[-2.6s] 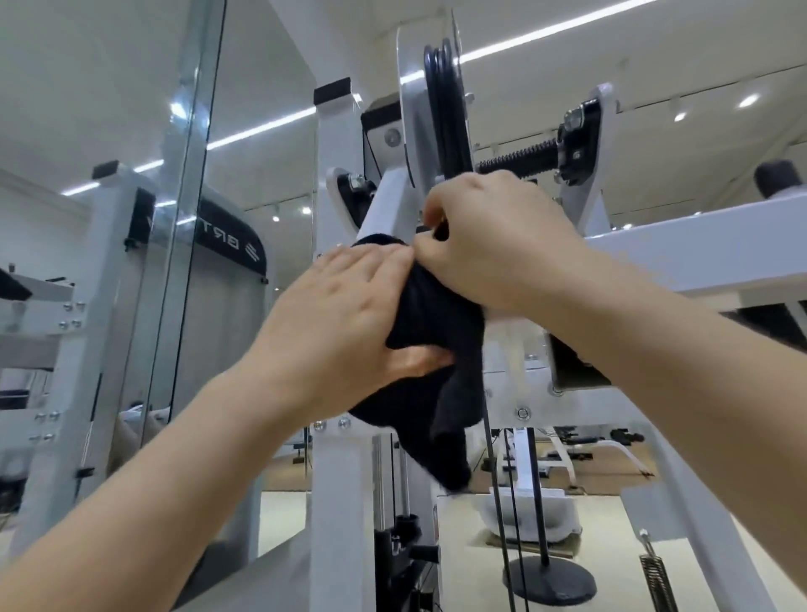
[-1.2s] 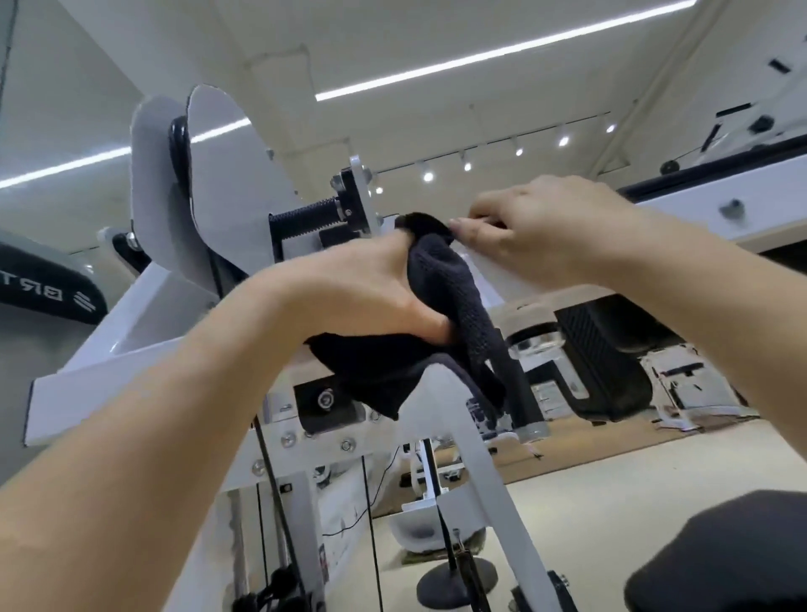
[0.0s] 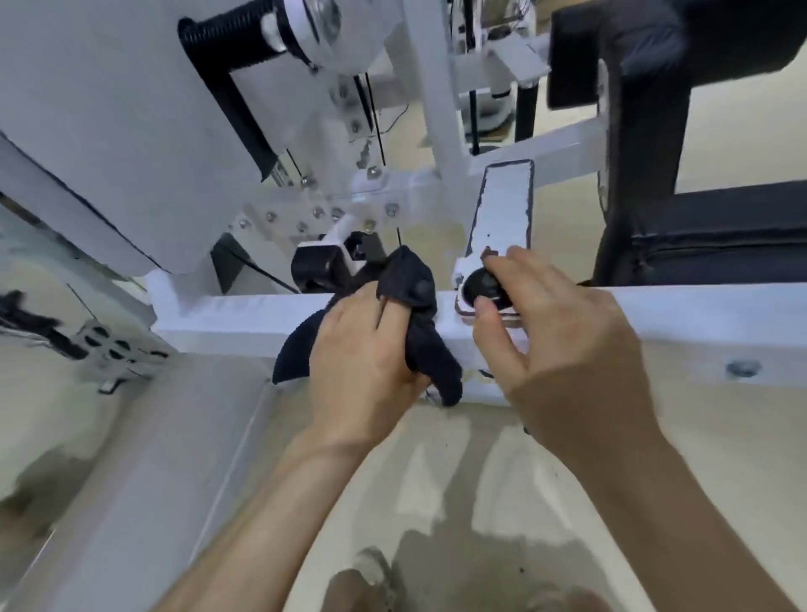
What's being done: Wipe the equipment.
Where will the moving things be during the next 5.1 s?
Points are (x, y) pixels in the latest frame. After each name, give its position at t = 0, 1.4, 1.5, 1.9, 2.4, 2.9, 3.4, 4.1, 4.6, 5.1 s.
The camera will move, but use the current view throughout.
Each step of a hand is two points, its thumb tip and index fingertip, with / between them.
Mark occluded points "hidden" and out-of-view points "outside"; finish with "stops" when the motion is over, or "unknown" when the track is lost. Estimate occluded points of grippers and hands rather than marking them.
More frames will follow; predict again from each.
black cleaning cloth: (385, 322) (384, 324) (407, 330) (515, 351) (709, 372) outside outside outside outside outside
left hand: (415, 360)/(406, 308) (382, 402)/(378, 326) (389, 404)/(402, 345) (427, 419)/(468, 321) (523, 475)/(576, 388) outside outside outside outside (628, 438)/(590, 344)
right hand: (490, 299)/(492, 264) (416, 355)/(411, 323) (465, 369)/(452, 333) (601, 277)/(583, 248) (688, 361)/(672, 306) outside outside outside outside outside/(765, 319)

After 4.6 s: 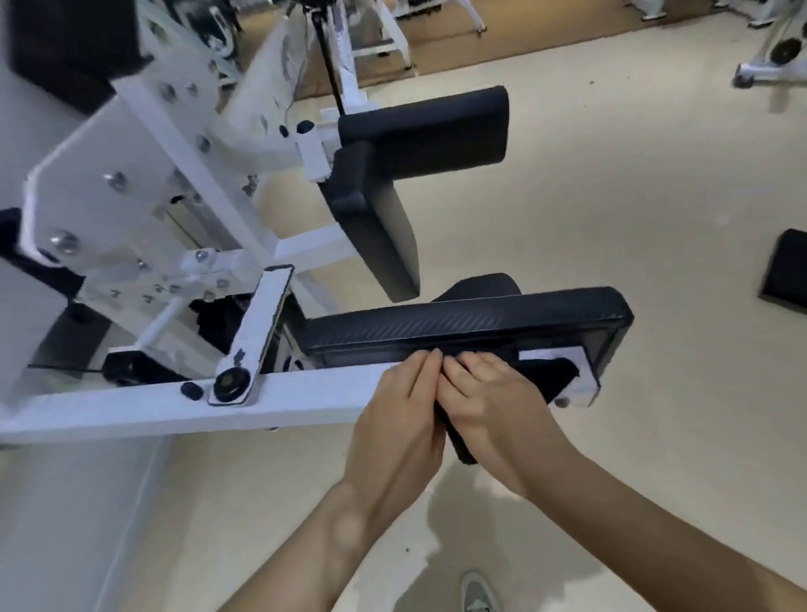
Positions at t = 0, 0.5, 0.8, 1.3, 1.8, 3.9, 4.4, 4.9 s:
black cleaning cloth: (492, 391) (392, 415) (171, 403) (106, 412) (65, 426) (135, 329) (138, 345) (149, 347)
left hand: (428, 415)/(431, 358) (291, 474)/(280, 418) (180, 490)/(146, 434) (65, 446)/(58, 413) (6, 454)/outside (120, 339)/(125, 333) (108, 340)/(125, 329) (116, 357)/(124, 333)
right hand: (456, 393)/(440, 372) (404, 403)/(362, 393) (178, 378)/(151, 358) (81, 406)/(73, 395) (77, 456)/(46, 417) (156, 341)/(128, 336) (152, 350)/(125, 344) (158, 358)/(128, 346)

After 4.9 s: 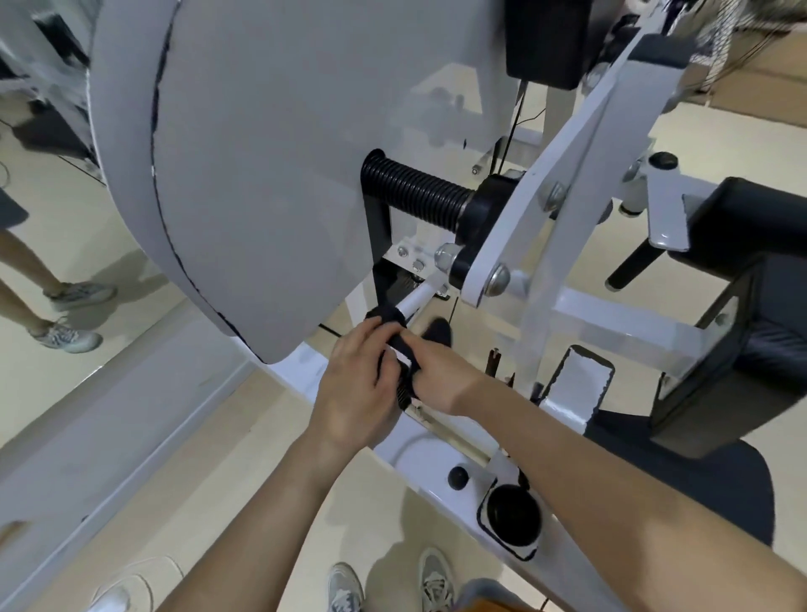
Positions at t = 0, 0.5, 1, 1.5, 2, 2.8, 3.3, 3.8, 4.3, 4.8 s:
black cleaning cloth: (406, 347) (565, 432) (566, 393) (546, 417) (595, 419) (544, 427) (577, 347) (572, 353) (525, 288) (562, 196)
left hand: (383, 350)/(397, 323) (575, 467)/(581, 419) (530, 428)/(549, 371) (533, 409)/(559, 388) (573, 399)/(567, 392) (531, 456)/(503, 461) (509, 438)/(499, 462) (502, 440)/(503, 463) (478, 301)/(488, 268) (479, 201)/(485, 249)
right hand: (411, 368)/(385, 330) (531, 506)/(501, 429) (582, 417)/(555, 365) (543, 422)/(539, 436) (616, 425)/(631, 363) (542, 448)/(525, 426) (580, 337)/(565, 324) (573, 354)/(570, 333) (512, 300)/(526, 252) (559, 187)/(568, 143)

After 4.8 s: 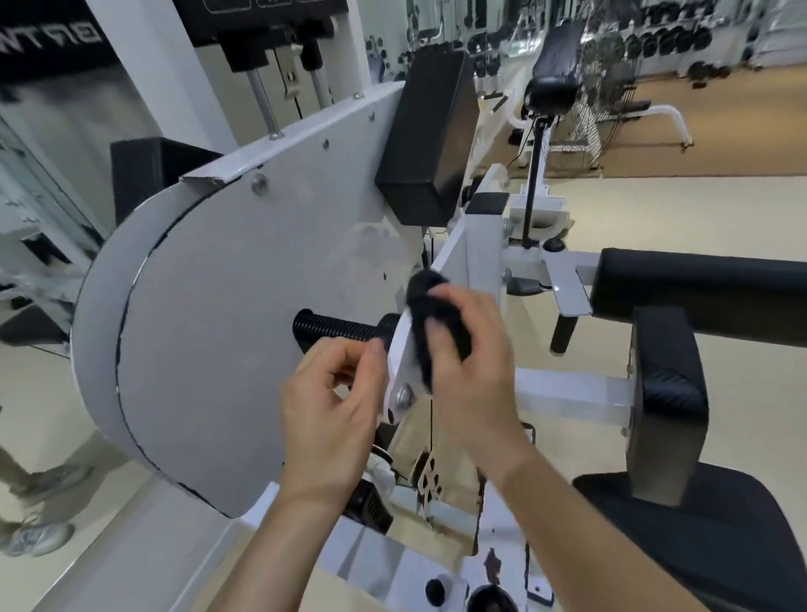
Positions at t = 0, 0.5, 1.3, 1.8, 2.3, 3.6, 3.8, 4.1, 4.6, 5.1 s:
black cleaning cloth: (435, 322) (424, 275) (454, 310) (479, 264) (500, 273) (508, 320) (505, 365) (546, 365) (520, 352) (552, 361)
left hand: (374, 341)/(382, 378) (372, 316)/(377, 347) (428, 315)/(448, 266) (454, 265)/(463, 251) (440, 269)/(446, 246) (512, 267)/(511, 231) (510, 305)/(518, 259) (542, 388)/(547, 381) (528, 380)/(537, 345) (539, 391)/(544, 371)
right hand: (432, 315)/(425, 288) (413, 250)/(406, 252) (449, 312)/(435, 290) (483, 275)/(478, 252) (489, 294)/(481, 275) (512, 327)/(510, 302) (507, 351)/(502, 357) (546, 377)/(542, 368) (510, 392)/(514, 345) (529, 402)/(526, 346)

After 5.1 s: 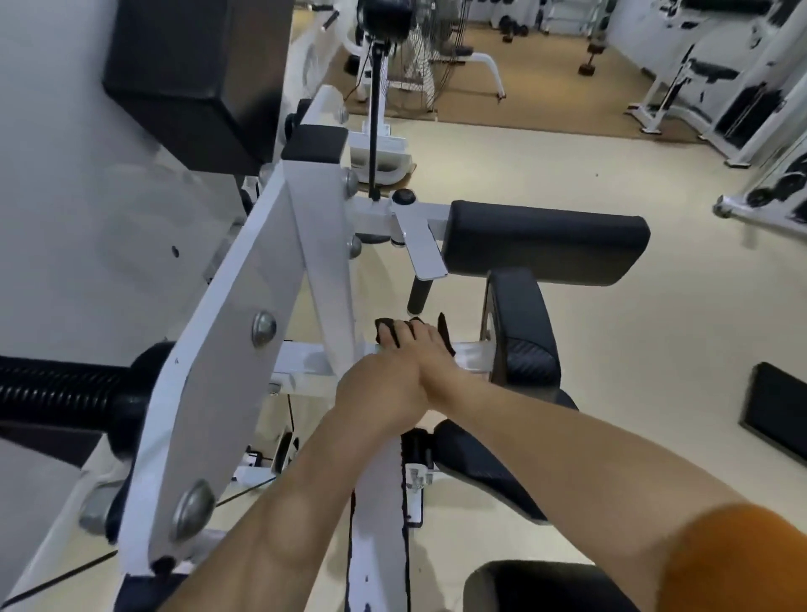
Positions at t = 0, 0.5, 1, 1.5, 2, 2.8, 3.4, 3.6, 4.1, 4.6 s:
black cleaning cloth: (414, 332) (427, 341) (443, 352) (412, 350) (417, 340) (454, 358) (383, 315) (391, 269) (395, 216) (348, 135)
left hand: (405, 378)/(408, 351) (461, 345)/(477, 310) (459, 360)/(438, 334) (416, 376)/(405, 354) (433, 383)/(440, 377) (476, 373)/(488, 376) (363, 318)/(365, 305) (372, 242)/(370, 227) (385, 230)/(391, 212) (360, 136)/(325, 100)
right hand: (394, 381)/(385, 318) (459, 367)/(437, 363) (444, 353)/(447, 344) (397, 344)/(387, 341) (405, 299)/(391, 300) (460, 339)/(464, 334) (368, 299)/(358, 298) (369, 272)/(365, 264) (366, 173)/(370, 164) (343, 152)/(320, 116)

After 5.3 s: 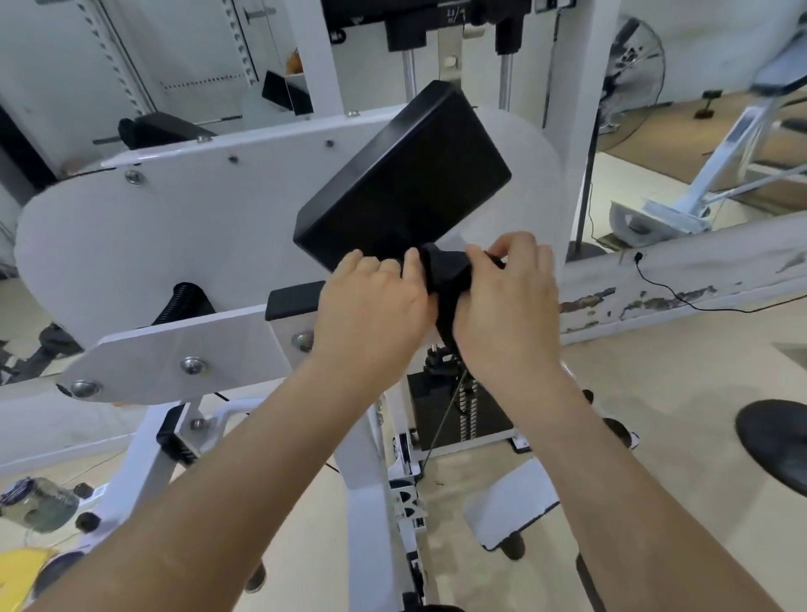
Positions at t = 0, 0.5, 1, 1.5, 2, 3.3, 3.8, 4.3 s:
black cleaning cloth: (448, 284) (518, 286) (481, 364) (547, 304) (502, 528) (509, 521) (530, 468) (520, 485)
white swivel lever with black handle: (530, 495) (530, 495) (530, 495) (530, 495) (530, 495) (568, 464) (510, 454) (498, 456)
left hand: (420, 285)/(398, 268) (452, 261)/(454, 249) (443, 265)/(449, 258) (444, 270)/(448, 261) (485, 472)/(511, 445) (496, 527)/(493, 523) (463, 479)/(467, 458) (484, 486)/(480, 460)
right hand: (474, 283)/(471, 248) (557, 288)/(538, 263) (490, 365)/(477, 343) (544, 319)/(534, 304) (537, 519)/(500, 527) (535, 525)/(500, 502) (548, 448)/(517, 426) (548, 465)/(524, 460)

